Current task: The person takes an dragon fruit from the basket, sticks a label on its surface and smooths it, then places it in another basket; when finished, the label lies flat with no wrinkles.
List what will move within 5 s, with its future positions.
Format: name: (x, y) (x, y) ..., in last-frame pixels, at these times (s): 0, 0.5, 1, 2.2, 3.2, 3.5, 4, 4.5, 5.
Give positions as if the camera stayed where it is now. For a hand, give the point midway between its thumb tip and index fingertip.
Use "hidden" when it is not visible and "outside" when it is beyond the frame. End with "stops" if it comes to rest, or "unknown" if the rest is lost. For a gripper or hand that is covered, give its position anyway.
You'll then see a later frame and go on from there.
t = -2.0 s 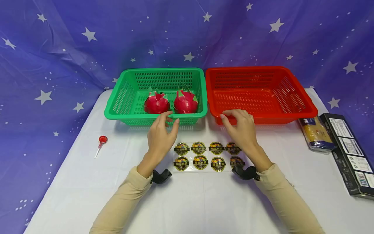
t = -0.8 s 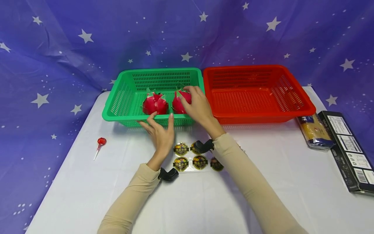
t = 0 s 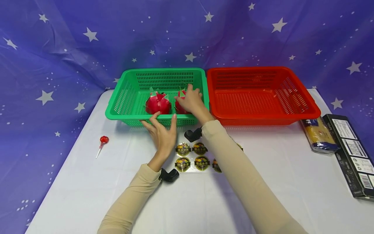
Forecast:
red dragon fruit: (185, 103) (184, 103) (184, 103) (180, 103) (193, 102) (201, 130) (208, 177) (210, 192) (207, 191)
right hand: (182, 90) (182, 93) (179, 92) (178, 93) (201, 95) (208, 128) (215, 178) (216, 189) (215, 184)

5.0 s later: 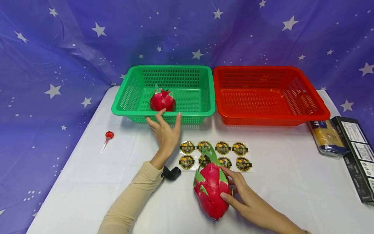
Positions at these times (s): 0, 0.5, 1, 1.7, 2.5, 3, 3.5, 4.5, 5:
round black and gold label: (188, 148) (188, 148) (188, 148) (188, 148) (190, 146) (191, 144) (191, 145) (192, 145) (200, 134)
sheet of round labels: (214, 155) (214, 155) (214, 155) (214, 155) (218, 155) (218, 154) (219, 153) (221, 155) (222, 153)
left hand: (171, 112) (171, 112) (164, 119) (176, 146) (185, 144) stops
right hand: (220, 184) (221, 182) (232, 163) (212, 135) (197, 134) (196, 134) (194, 138) (194, 144) (201, 133)

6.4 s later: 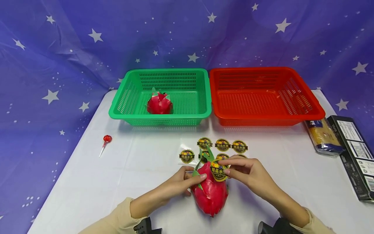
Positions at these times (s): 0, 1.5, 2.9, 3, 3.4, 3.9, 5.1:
red dragon fruit: (210, 187) (209, 161) (214, 162) stops
round black and gold label: (219, 171) (220, 170) (225, 167) (227, 168) (228, 170) (228, 171) (224, 169)
left hand: (197, 173) (201, 152) (206, 155) (207, 157) stops
right hand: (221, 170) (220, 170) (227, 153) (227, 153) (225, 155) stops

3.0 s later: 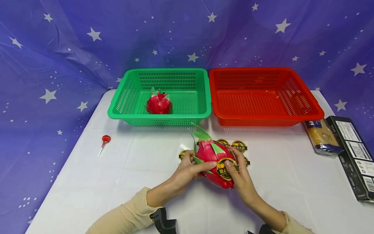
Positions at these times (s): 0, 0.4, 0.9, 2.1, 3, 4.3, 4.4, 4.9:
red dragon fruit: (214, 163) (215, 165) (216, 166) (214, 164) (214, 165) (217, 170) (217, 171) (230, 167)
round black and gold label: (227, 169) (228, 171) (228, 171) (224, 169) (226, 172) (222, 179) (222, 180) (239, 175)
right hand: (227, 154) (225, 155) (224, 155) (223, 156) (218, 161) (215, 163) (216, 163) (230, 155)

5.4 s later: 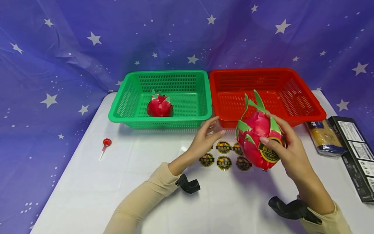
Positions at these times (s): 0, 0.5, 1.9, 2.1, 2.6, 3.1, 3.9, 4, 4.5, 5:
red dragon fruit: (259, 140) (263, 100) (231, 104) stops
round black and gold label: (271, 150) (269, 107) (231, 111) stops
left hand: (221, 124) (226, 114) (226, 113) (225, 113) (226, 114) (225, 114) (204, 138) (193, 137) (139, 118) (137, 118)
right hand: (265, 126) (266, 87) (230, 98) (230, 95) (234, 90) (237, 87) (212, 91) (204, 95) (171, 108) (156, 103)

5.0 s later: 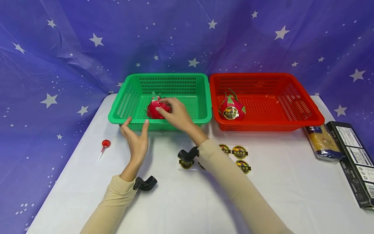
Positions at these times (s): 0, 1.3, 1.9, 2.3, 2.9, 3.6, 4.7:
red dragon fruit: (158, 109) (158, 108) (158, 109) (159, 108) (161, 104) (173, 97) (217, 188)
right hand: (157, 105) (158, 100) (156, 103) (157, 102) (162, 95) (179, 91) (224, 186)

